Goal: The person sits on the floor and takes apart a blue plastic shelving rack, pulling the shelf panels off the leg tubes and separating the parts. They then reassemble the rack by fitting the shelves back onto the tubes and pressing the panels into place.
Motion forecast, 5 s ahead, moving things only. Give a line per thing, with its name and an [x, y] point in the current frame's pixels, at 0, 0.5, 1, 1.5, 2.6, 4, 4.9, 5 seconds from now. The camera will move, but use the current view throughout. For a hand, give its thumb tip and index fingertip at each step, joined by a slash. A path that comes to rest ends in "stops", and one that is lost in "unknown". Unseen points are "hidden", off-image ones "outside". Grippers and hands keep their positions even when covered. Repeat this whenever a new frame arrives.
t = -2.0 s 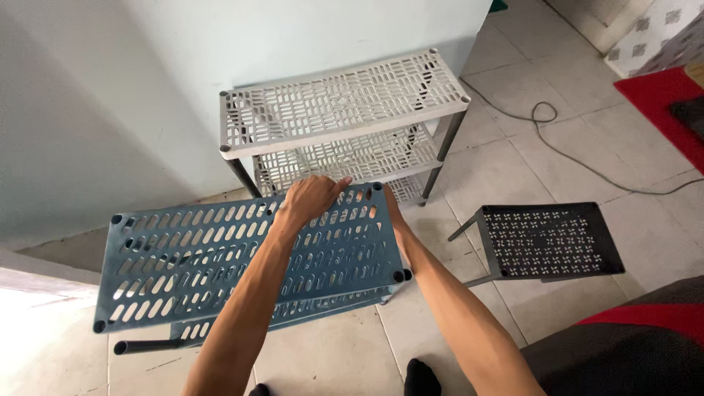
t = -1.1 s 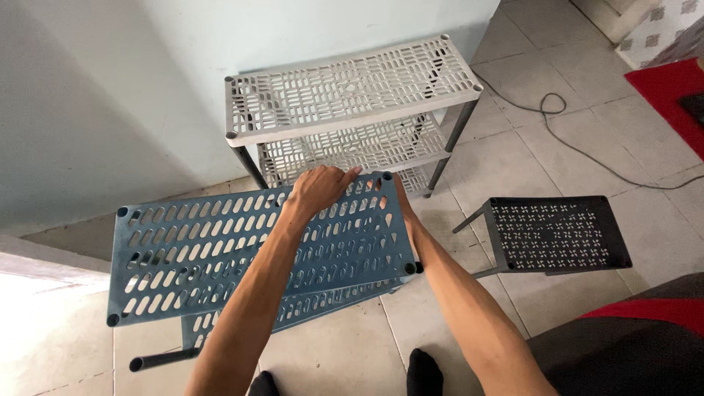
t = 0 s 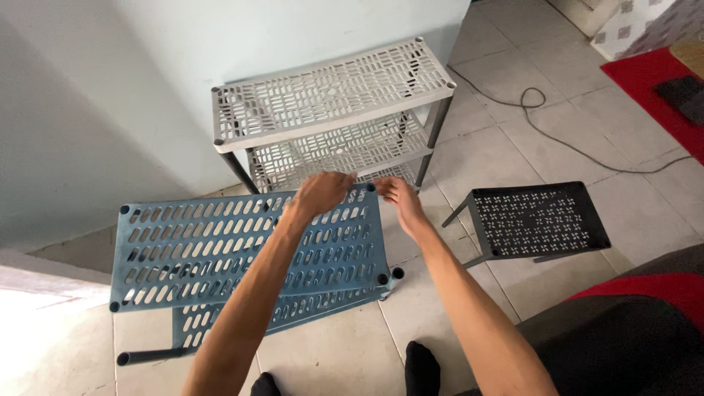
blue perforated shelf panel: [251, 246] [254, 251] [248, 251] [256, 245] [241, 250] [214, 247] [236, 282] [230, 289]
left hand: [353, 173]/[340, 194] [366, 181]/[356, 201] [354, 182]/[351, 184] [339, 183]/[333, 189] [333, 182]/[326, 189] [316, 169]/[306, 188] [327, 230]/[309, 212] [303, 247]/[288, 209]
right hand: [395, 178]/[377, 182] [378, 174]/[369, 189] [371, 178]/[361, 187] [375, 175]/[370, 187] [376, 177]/[367, 186] [378, 175]/[368, 188] [384, 222]/[377, 215] [389, 226]/[381, 223]

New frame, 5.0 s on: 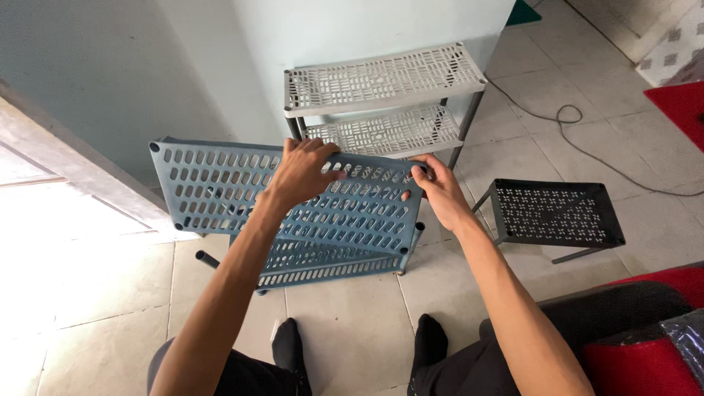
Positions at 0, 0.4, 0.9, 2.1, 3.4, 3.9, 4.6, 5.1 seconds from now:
blue perforated shelf panel: [290, 198] [284, 190] [266, 175] [274, 211] [247, 187] [262, 185] [253, 187] [173, 233]
left hand: [346, 177]/[339, 149] [318, 184]/[319, 170] [309, 192]/[314, 182] [230, 245]/[213, 217] [221, 256]/[215, 237] [233, 247]/[228, 229] [225, 249]/[220, 230] [142, 295]/[131, 269]
right hand: [412, 169]/[406, 169] [417, 177]/[401, 161] [406, 183]/[389, 186] [337, 216]/[331, 218] [318, 271]/[314, 257] [332, 247]/[320, 225] [321, 215]/[316, 204] [226, 259]/[230, 266]

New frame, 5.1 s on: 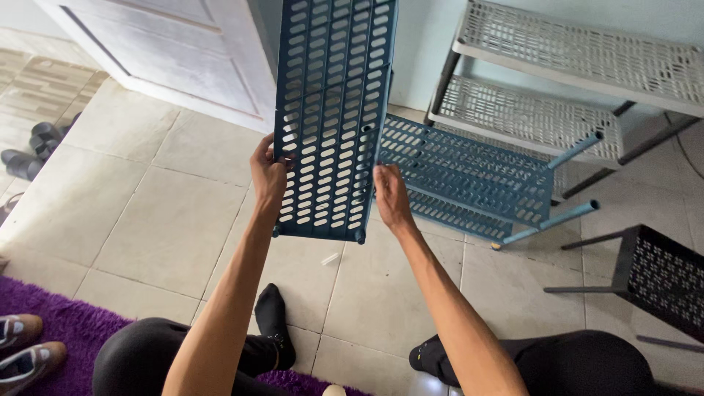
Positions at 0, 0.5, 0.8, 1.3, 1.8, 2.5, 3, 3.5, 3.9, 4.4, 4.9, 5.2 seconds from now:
blue perforated shelf panel: [332, 116] [313, 137] [317, 168] [324, 183] stops
left hand: [282, 161]/[283, 132] [268, 175]/[270, 151] [279, 191]/[280, 173] [291, 204]/[290, 185] [291, 202]/[286, 184] [334, 167]/[340, 151] [405, 165]/[410, 161] [482, 166]/[491, 171] [496, 196]/[511, 193] [478, 207]/[508, 192] [462, 214]/[494, 205] [461, 214]/[494, 209]
right hand: [375, 165]/[368, 174] [338, 185]/[342, 182] [340, 202]/[343, 200] [344, 210]/[346, 206] [341, 209]/[348, 200] [361, 193]/[370, 176] [425, 195]/[436, 169] [505, 216]/[526, 184] [539, 238]/[552, 229] [555, 219]/[570, 212] [557, 218]/[563, 220] [549, 223]/[556, 222]

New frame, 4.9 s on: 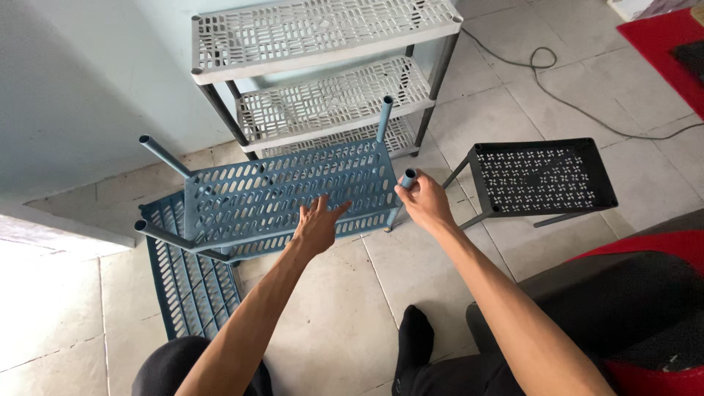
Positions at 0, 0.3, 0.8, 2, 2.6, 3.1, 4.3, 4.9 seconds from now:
blue leg tube: [404, 187] [406, 186] [402, 183] [405, 183] [401, 184] [401, 185] [387, 175] [301, 222]
left hand: [327, 228]/[348, 201] [326, 228]/[351, 205] [337, 226]/[351, 193] [330, 216]/[362, 185] [332, 218]/[361, 187] [331, 217]/[361, 186] [323, 211]/[319, 179] [261, 248]/[266, 227]
right hand: [397, 187]/[404, 184] [396, 193]/[402, 188] [390, 181]/[398, 181] [390, 170]/[392, 189] [385, 173]/[394, 194] [384, 175]/[392, 190] [389, 174]/[373, 173] [303, 224]/[298, 220]

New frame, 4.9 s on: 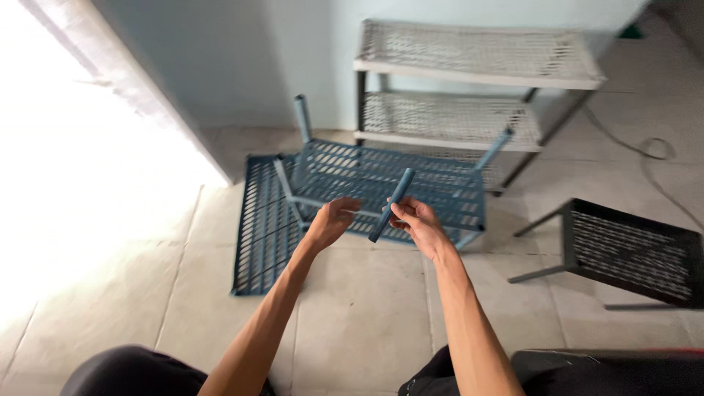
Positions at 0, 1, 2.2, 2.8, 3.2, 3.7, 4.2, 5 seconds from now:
blue leg tube: [392, 205] [284, 263] stops
blue leg tube: [284, 179] [284, 179] [284, 179] [284, 179] [284, 179] [284, 179] [308, 203] [312, 206]
left hand: [349, 216]/[359, 201] [244, 263]/[248, 248] [259, 243]/[264, 227] [251, 216]/[254, 198] [270, 213]/[260, 188] [286, 207]/[274, 185] [305, 216]/[306, 206] [317, 213]/[316, 205]
right hand: [393, 206]/[389, 203] [281, 265]/[288, 262] [273, 225]/[282, 227] [293, 217]/[298, 211] [322, 226]/[319, 200] [344, 235]/[341, 209] [351, 233]/[351, 206] [340, 229]/[337, 206]

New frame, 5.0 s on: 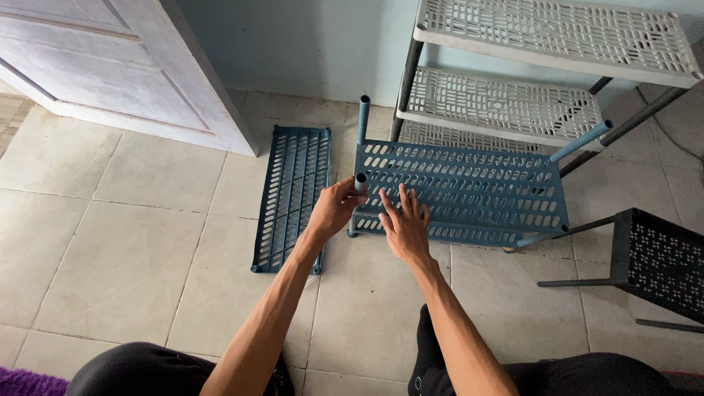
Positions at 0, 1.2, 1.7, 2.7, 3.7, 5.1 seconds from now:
blue leg tube: [359, 189] [358, 196] [358, 191] [359, 193] [356, 191] [329, 192]
left hand: [365, 198]/[364, 189] [369, 180]/[366, 205] [376, 186]/[365, 205] [373, 183]/[363, 207] [369, 178]/[364, 206] [335, 197]/[339, 186]
right hand: [381, 216]/[381, 191] [388, 230]/[390, 192] [387, 230]/[389, 193] [390, 230]/[389, 194] [393, 229]/[389, 193] [382, 235]/[391, 195]

